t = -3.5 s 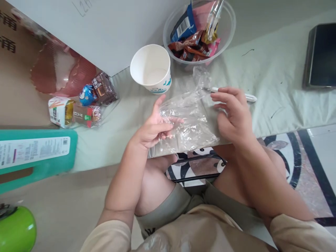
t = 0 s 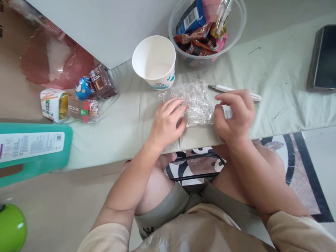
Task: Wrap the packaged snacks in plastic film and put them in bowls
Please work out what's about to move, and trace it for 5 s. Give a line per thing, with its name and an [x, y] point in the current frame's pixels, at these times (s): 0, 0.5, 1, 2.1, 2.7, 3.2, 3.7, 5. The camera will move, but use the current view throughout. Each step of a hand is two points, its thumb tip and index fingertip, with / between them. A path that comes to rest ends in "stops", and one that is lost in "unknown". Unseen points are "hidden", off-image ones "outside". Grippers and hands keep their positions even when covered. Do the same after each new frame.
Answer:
clear plastic film sheet: [190, 103] [191, 107] [186, 122] [191, 110] [198, 126] [189, 111] [194, 111] [155, 68]
left hand: [180, 118]/[189, 107] [179, 127]/[188, 105] [175, 121]/[175, 116] [189, 119]/[185, 111] [175, 113]/[176, 121] [173, 117]/[172, 104] [184, 123]/[190, 101] [130, 99]/[126, 95]
right hand: [214, 108]/[206, 98] [211, 110]/[200, 98] [200, 113]/[205, 106] [207, 109]/[206, 115] [214, 109]/[209, 115] [201, 118]/[208, 99] [192, 126]/[195, 129] [167, 57]/[153, 56]

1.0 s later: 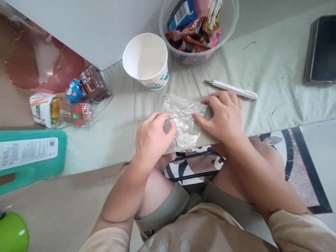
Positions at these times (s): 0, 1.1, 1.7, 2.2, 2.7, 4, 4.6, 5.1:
clear plastic film sheet: [183, 122] [186, 110] [194, 127] [185, 111] [189, 111] [148, 67] [145, 67] [145, 67]
left hand: [171, 121]/[171, 116] [185, 120]/[181, 111] [169, 114]/[171, 122] [169, 118]/[167, 104] [178, 125]/[185, 101] [122, 101]/[118, 98] [118, 96]/[116, 94] [103, 100]/[100, 102]
right hand: [196, 112]/[201, 105] [202, 109]/[202, 114] [209, 109]/[205, 114] [198, 118]/[204, 98] [188, 127]/[191, 129] [160, 56]/[145, 56] [146, 56]/[153, 56] [120, 65]/[113, 57]

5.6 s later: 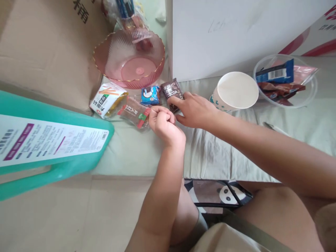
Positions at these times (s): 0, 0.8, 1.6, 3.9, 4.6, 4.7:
brown cocoa snack packs: [173, 94] [199, 112] [199, 112] [199, 112] hidden hidden
clear plastic bowl of snacks: [285, 81] [285, 81] outside hidden hidden hidden
pink ribbed bowl with gold rim: [130, 59] [130, 59] hidden outside [333, 89] [333, 89]
left hand: [170, 115]/[166, 117] [230, 128]/[238, 131] outside [206, 98]/[207, 95] unknown
right hand: [179, 114]/[172, 105] [304, 98]/[307, 103] outside outside [300, 118]/[297, 107] [301, 123]/[300, 112]

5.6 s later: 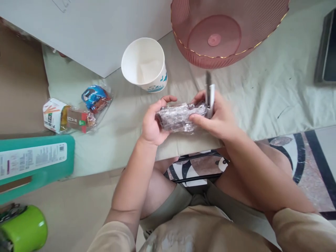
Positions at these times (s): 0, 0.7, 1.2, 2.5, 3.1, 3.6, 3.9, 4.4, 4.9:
clear plastic film wrapper: [180, 118] [183, 105] [175, 101] [185, 118] [178, 111] [173, 110] [167, 102] [175, 106] [171, 120]
brown cocoa snack packs: [180, 118] [183, 105] [175, 101] [184, 118] [182, 112] [180, 111] stops
white utility knife: [210, 96] [205, 106] [187, 111] [229, 96] stops
left hand: [164, 98]/[173, 101] [194, 116]/[173, 94] [185, 110]/[162, 92] [167, 115]/[169, 105] [153, 118]/[149, 106] [136, 100]/[135, 103] [124, 102]/[112, 99] [159, 124]/[159, 123] [153, 151]/[150, 154]
right hand: [187, 117]/[194, 102] [192, 113]/[204, 105] [188, 114]/[197, 118] [206, 118]/[195, 116] [225, 105]/[224, 98] [223, 88]/[221, 92] [220, 100]/[217, 101] [205, 113]/[190, 94] [207, 134]/[201, 135]

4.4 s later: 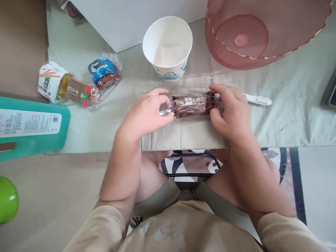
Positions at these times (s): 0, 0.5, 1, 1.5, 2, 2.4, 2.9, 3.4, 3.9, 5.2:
clear plastic film wrapper: [189, 98] [185, 109] [180, 117] [189, 118] [185, 119] [183, 118] [188, 118] [185, 117] [180, 119] [205, 132]
brown cocoa snack packs: [193, 105] [193, 104] [192, 106] [191, 105] [192, 103] [195, 104] outside [242, 35] stops
left hand: [169, 113]/[169, 112] [161, 137]/[157, 140] [162, 109]/[159, 107] [177, 96]/[180, 89] [172, 112]/[176, 99] [179, 115]/[176, 97] [174, 117]/[175, 97] [172, 120]/[175, 100] [165, 116]/[168, 103] [170, 150]/[174, 150]
right hand: [216, 111]/[206, 88] [218, 130]/[210, 131] [204, 117]/[195, 100] [193, 116]/[189, 94] [195, 112]/[194, 95] [196, 114]/[194, 93] [287, 76]/[279, 62] [277, 21]/[271, 16] [225, 151]/[214, 141] [265, 126]/[261, 125]

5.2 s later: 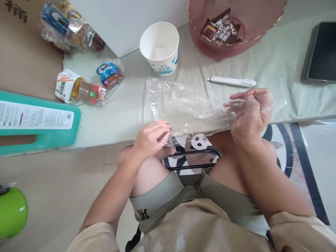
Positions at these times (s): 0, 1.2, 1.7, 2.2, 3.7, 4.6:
clear plastic film wrapper: [197, 112] [189, 119] [186, 116] [189, 115] [181, 111] [184, 88]
left hand: [167, 134]/[171, 135] [147, 113]/[149, 119] [148, 111]/[146, 118] [154, 106]/[153, 110] [175, 100]/[172, 71] [174, 81]/[172, 84]
right hand: [245, 97]/[243, 98] [225, 111]/[226, 119] [227, 109]/[223, 117] [234, 114]/[238, 102] [187, 108]/[186, 94] [192, 97]/[197, 89]

